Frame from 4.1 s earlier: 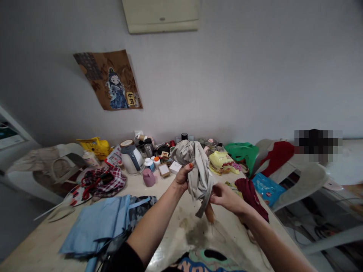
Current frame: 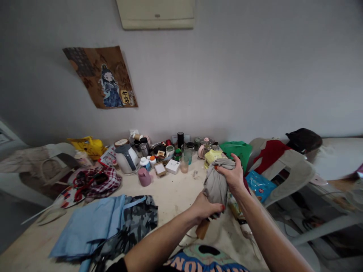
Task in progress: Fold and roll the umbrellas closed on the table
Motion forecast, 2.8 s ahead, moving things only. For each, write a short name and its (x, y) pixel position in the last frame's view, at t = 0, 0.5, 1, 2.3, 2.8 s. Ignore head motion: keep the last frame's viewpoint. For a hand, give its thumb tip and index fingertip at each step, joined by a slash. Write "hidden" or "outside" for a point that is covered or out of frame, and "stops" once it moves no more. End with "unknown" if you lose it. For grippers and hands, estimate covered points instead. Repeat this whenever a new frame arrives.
beige folding umbrella with wooden handle: (217, 187) (215, 181) (211, 185) (190, 176) (192, 176)
left hand: (223, 206)/(218, 195) (221, 196)/(208, 169) (215, 202)/(215, 193) (188, 188)/(193, 181) (193, 189)/(194, 183)
right hand: (217, 165)/(232, 153) (215, 162)/(230, 150) (212, 159)/(221, 151) (223, 180)/(224, 184) (217, 195)/(210, 197)

